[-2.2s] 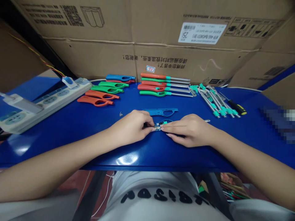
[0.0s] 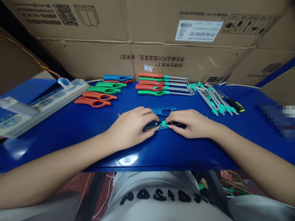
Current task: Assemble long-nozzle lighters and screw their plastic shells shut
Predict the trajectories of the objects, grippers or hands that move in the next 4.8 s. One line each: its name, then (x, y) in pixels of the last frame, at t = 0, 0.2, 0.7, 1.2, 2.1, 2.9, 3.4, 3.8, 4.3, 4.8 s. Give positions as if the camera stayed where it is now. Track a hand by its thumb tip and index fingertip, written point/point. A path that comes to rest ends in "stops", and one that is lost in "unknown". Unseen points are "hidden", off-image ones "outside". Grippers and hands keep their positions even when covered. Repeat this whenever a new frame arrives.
blue long-nozzle lighter body: (162, 126) (163, 126) (162, 125) (163, 123) (168, 122) (168, 122) (165, 124) stops
blue plastic shell half: (161, 112) (161, 112) (161, 112) (161, 112) (163, 111) (166, 110) (164, 119) stops
left hand: (156, 128)/(159, 123) (157, 132)/(157, 126) (150, 129)/(155, 123) (154, 127)/(156, 122) (155, 118)/(156, 112) (153, 117)/(159, 109) (153, 126)/(157, 119) stops
right hand: (172, 127)/(167, 126) (172, 126)/(166, 125) (175, 125)/(172, 126) (175, 123)/(175, 126) (178, 114)/(170, 111) (177, 105)/(172, 104) (173, 124)/(169, 115) (172, 126)/(169, 117) stops

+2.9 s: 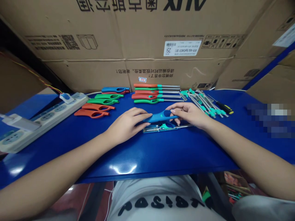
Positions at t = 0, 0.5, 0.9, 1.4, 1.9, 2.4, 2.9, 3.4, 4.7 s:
blue long-nozzle lighter body: (163, 128) (160, 130) (159, 130) (159, 131) (159, 131) (160, 129) (159, 127) (159, 124) (159, 123)
blue plastic shell half: (159, 117) (159, 125) (158, 127) (158, 128) (158, 127) (159, 127) (158, 126) (159, 123) (157, 122)
left hand: (148, 124)/(154, 116) (149, 133)/(153, 125) (148, 133)/(152, 126) (149, 134)/(153, 126) (150, 134)/(153, 126) (149, 134)/(151, 128) (153, 131)/(152, 128) (152, 129)/(150, 126) (152, 130)/(154, 123)
right hand: (169, 112)/(166, 111) (167, 129)/(164, 121) (167, 132)/(164, 123) (168, 132)/(165, 124) (167, 132)/(165, 124) (167, 132)/(164, 125) (166, 131)/(166, 127) (168, 127)/(169, 124) (168, 123)/(166, 122)

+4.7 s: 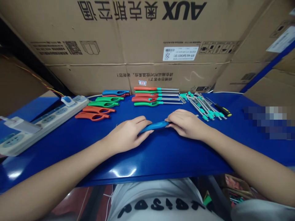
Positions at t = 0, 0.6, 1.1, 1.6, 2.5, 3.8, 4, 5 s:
blue long-nozzle lighter body: (159, 126) (158, 117) (156, 123) (155, 127) (159, 127) (163, 128) (163, 128) (163, 137)
blue plastic shell half: (157, 125) (155, 116) (154, 123) (152, 126) (158, 127) (159, 127) (159, 128) (162, 135)
black and yellow screwdriver: (220, 109) (220, 109) (220, 109) (220, 109) (220, 109) (220, 109) (223, 110) (135, 117)
left hand: (152, 132)/(154, 125) (146, 123)/(147, 117) (151, 127)/(151, 125) (153, 126)/(146, 137) (152, 133)/(154, 126) (147, 133)/(152, 125) (147, 133)/(153, 126) (157, 144)/(162, 135)
right hand: (168, 125)/(166, 125) (176, 115)/(174, 111) (168, 124)/(166, 122) (167, 128)/(165, 127) (169, 129)/(169, 129) (212, 102)/(222, 100) (214, 110)/(228, 111) (150, 109)/(154, 114)

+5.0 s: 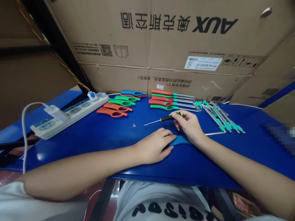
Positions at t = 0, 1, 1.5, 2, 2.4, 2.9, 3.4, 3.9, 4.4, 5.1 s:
blue long-nozzle lighter body: (181, 141) (187, 137) (187, 137) (187, 138) (188, 137) (184, 137) stops
blue plastic shell half: (180, 139) (185, 136) (185, 136) (186, 136) (187, 135) (182, 136) stops
black and yellow screwdriver: (168, 118) (214, 110) (216, 109) (198, 113) (204, 109) (197, 112) (196, 113) (194, 114) stops
left hand: (174, 147)/(179, 139) (173, 127)/(171, 126) (173, 131)/(173, 131) (178, 140)/(177, 141) (179, 140)/(176, 137) (174, 146)/(178, 133) (174, 145)/(180, 135) (173, 144)/(175, 137) stops
right hand: (171, 112)/(173, 117) (202, 96)/(200, 106) (201, 96)/(200, 104) (180, 116)/(186, 97) (188, 115)/(193, 92) (183, 118)/(185, 98) (183, 120)/(186, 98) (181, 122)/(185, 98) (182, 124)/(184, 102) (181, 124)/(182, 103)

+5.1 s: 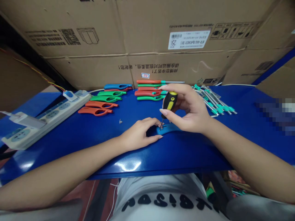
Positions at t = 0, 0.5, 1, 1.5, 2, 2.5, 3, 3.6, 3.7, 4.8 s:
black and yellow screwdriver: (169, 105) (166, 102) (168, 104) (171, 111) (167, 112) (165, 104) (166, 108) (165, 103) (166, 105) (167, 104)
right hand: (162, 115)/(160, 90) (161, 114)/(158, 86) (160, 114)/(157, 92) (163, 117)/(155, 100) (171, 112)/(154, 103) (171, 101)/(154, 86) (164, 110)/(155, 95) (168, 103)/(155, 84) (167, 105)/(156, 88) (170, 101)/(156, 84)

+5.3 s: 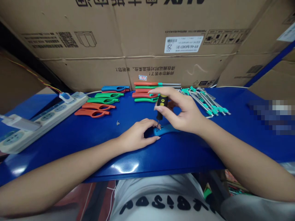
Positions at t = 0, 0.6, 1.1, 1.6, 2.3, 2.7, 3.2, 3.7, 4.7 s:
black and yellow screwdriver: (162, 107) (161, 107) (159, 108) (163, 110) (158, 109) (157, 109) (157, 110) (159, 110) (165, 111)
right hand: (158, 109)/(151, 92) (162, 105)/(151, 92) (163, 106)/(149, 93) (154, 116)/(151, 102) (164, 104)/(148, 96) (163, 107)/(145, 94) (163, 109)/(145, 99) (165, 106)/(147, 97) (156, 111)/(154, 104)

